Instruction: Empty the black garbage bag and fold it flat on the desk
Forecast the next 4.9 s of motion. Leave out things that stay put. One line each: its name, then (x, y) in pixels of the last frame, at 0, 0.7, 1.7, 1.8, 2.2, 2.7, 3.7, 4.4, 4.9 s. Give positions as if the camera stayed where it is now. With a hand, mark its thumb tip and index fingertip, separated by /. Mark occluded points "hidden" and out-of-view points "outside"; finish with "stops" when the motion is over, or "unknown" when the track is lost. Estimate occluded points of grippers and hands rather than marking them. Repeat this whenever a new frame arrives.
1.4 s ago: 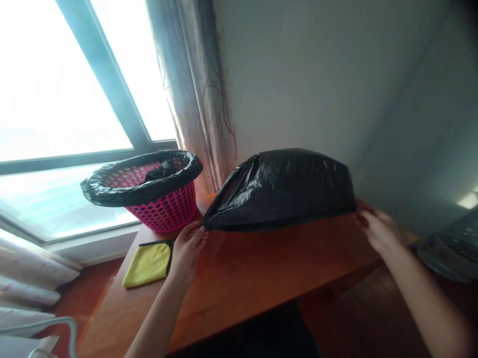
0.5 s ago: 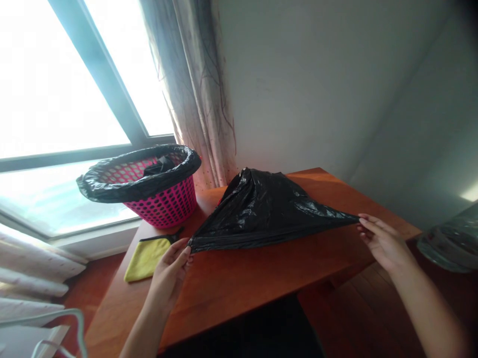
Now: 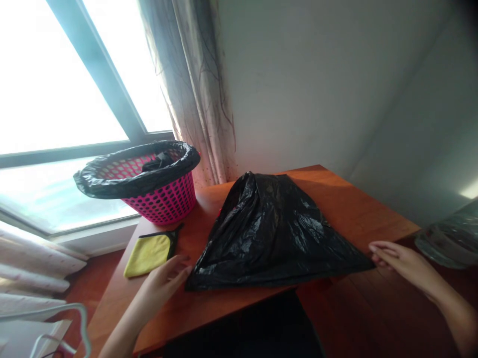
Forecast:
black garbage bag: (270, 234) (270, 237) (274, 235) (274, 236) (275, 236) (276, 235) (270, 234) (269, 219) (261, 217)
left hand: (192, 268)/(192, 261) (243, 180)/(245, 175) (224, 183)/(228, 179) (221, 183)/(224, 179) (215, 184)/(216, 181) (216, 182)/(215, 183) (219, 189)/(217, 183) (236, 212)/(238, 203) (325, 281)/(322, 280)
right hand: (371, 247)/(365, 246) (287, 178)/(290, 181) (299, 183)/(299, 186) (300, 184)/(301, 187) (306, 182)/(307, 187) (305, 179)/(304, 177) (289, 187)/(290, 181) (301, 182)/(302, 179) (299, 185)/(300, 183)

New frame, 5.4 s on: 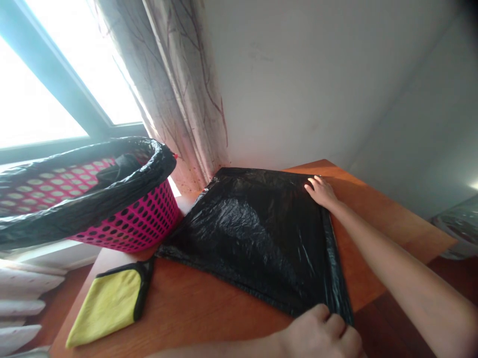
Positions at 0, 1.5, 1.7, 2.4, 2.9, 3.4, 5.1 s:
black garbage bag: (261, 234) (265, 242) (263, 244) (274, 251) (273, 271) (271, 300) (230, 271)
left hand: (362, 354)/(346, 353) (204, 180)/(209, 179) (207, 179)/(209, 179) outside unknown
right hand: (307, 185)/(309, 179) (312, 215)/(311, 205) (313, 215)/(311, 205) (342, 248)/(343, 236) (404, 280)/(399, 275) (426, 273)/(413, 252) (287, 198)/(286, 196)

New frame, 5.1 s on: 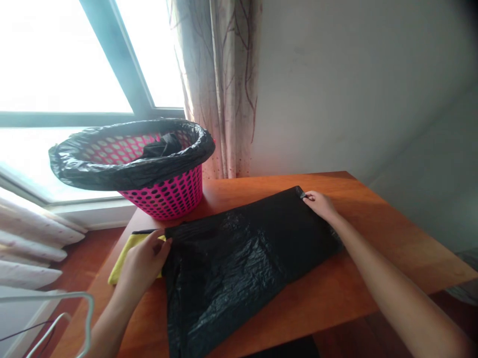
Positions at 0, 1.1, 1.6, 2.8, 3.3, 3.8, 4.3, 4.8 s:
black garbage bag: (243, 254) (258, 248) (264, 242) (270, 223) (264, 219) (257, 222) (252, 223) (257, 222)
left hand: (172, 240)/(169, 235) (233, 263)/(235, 236) (242, 254)/(250, 233) (188, 287)/(212, 262) (213, 255)/(198, 270) unknown
right hand: (304, 200)/(302, 198) (280, 210)/(276, 198) (291, 236)/(281, 216) (305, 238)/(294, 241) (337, 186)/(329, 184) (335, 204)/(330, 203) (324, 204)/(321, 200) (306, 204)/(307, 191)

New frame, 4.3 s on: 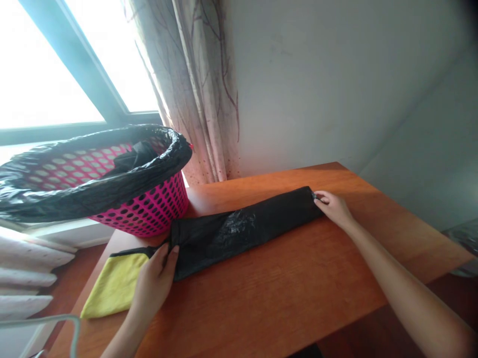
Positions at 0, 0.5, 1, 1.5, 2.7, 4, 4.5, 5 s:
black garbage bag: (243, 229) (247, 229) (251, 229) (250, 231) (253, 230) (233, 257) (225, 261) (219, 243)
left hand: (180, 248)/(178, 253) (207, 253)/(210, 228) (216, 261)/(219, 236) (216, 265)/(219, 239) (253, 251)/(264, 237) (246, 228)/(246, 218) (224, 226)/(227, 214) (171, 296)/(181, 279)
right hand: (316, 199)/(313, 195) (297, 202)/(298, 188) (285, 213)/(285, 198) (285, 214)/(284, 199) (313, 203)/(313, 200) (265, 199)/(253, 200) (258, 221)/(244, 221) (212, 318)/(207, 286)

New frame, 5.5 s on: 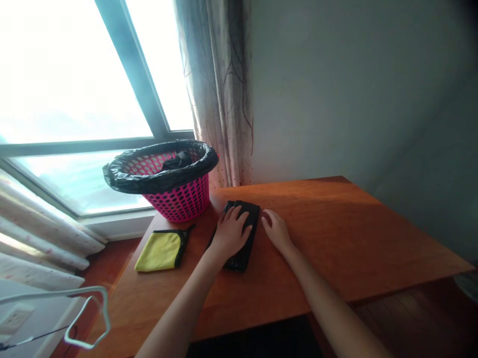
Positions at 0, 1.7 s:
black garbage bag: (238, 235) (198, 258)
left hand: (249, 227)/(249, 215) (316, 267)/(309, 250)

